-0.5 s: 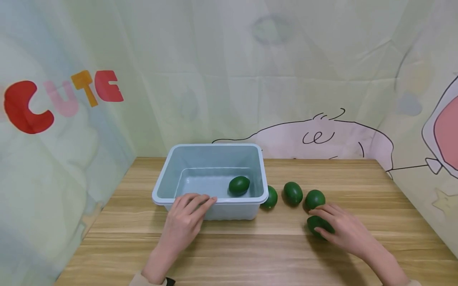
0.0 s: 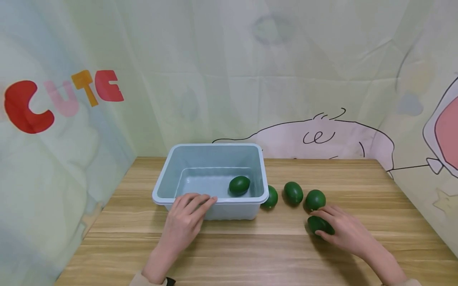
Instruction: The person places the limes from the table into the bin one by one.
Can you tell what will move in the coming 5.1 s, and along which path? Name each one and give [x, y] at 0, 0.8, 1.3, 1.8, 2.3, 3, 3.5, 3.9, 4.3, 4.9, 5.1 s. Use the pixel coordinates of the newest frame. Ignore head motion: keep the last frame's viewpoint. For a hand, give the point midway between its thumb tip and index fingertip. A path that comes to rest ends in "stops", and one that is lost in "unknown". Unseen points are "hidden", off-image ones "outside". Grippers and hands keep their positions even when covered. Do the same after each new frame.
green lime: [320, 226] [320, 228] [319, 228] [319, 227] [320, 225] [321, 219] [321, 214] [319, 210] [316, 205] [309, 195] [307, 192]
right hand: [303, 222] [302, 224] [302, 224] [303, 224] [303, 222] [304, 216] [303, 211] [301, 207] [298, 202] [291, 192] [289, 189]

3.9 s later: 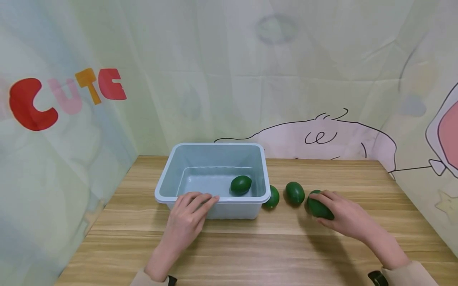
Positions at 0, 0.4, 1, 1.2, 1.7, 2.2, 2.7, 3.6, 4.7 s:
green lime: [321, 210] [318, 204] [311, 195] [309, 191] [303, 182] [296, 173] [287, 169] [268, 165] [249, 163]
right hand: [302, 207] [299, 202] [292, 192] [291, 189] [285, 181] [278, 173] [270, 169] [252, 166] [235, 164]

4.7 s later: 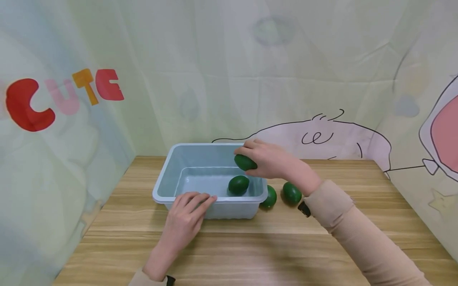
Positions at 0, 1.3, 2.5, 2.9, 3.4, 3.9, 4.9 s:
green lime: [246, 163] [242, 178] [237, 195] stops
right hand: [232, 165] [230, 179] [234, 171] [237, 169] [244, 166] [251, 166] [263, 170]

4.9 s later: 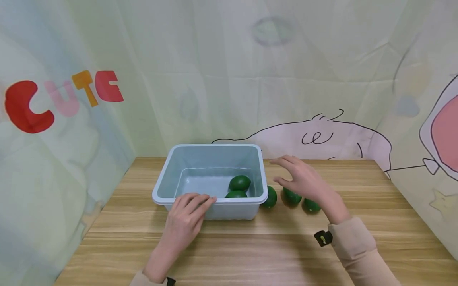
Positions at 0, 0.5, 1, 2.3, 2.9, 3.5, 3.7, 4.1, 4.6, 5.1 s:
right hand: [263, 170] [269, 173] [275, 177] [290, 188] [294, 192] [296, 196] stops

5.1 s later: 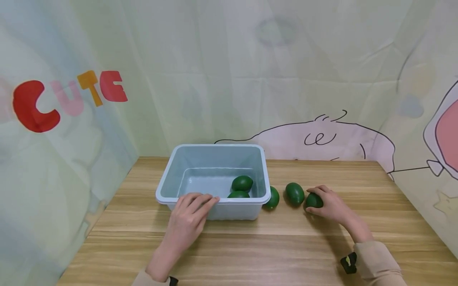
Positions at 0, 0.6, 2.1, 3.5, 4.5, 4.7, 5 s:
green lime: [314, 203] [316, 201] [320, 196] [311, 184] [300, 173] [297, 171] [292, 168]
right hand: [297, 198] [299, 198] [301, 193] [292, 181] [281, 172] [279, 170] [273, 167]

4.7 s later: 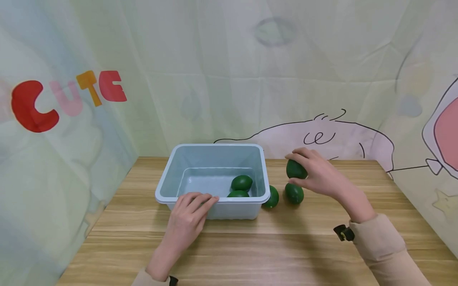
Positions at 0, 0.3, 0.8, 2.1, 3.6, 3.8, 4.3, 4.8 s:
green lime: [296, 170] [291, 167] [281, 163] [257, 170] [247, 194] stops
right hand: [278, 169] [272, 166] [263, 164] [241, 173] [233, 175] [235, 174] [240, 171] [245, 167]

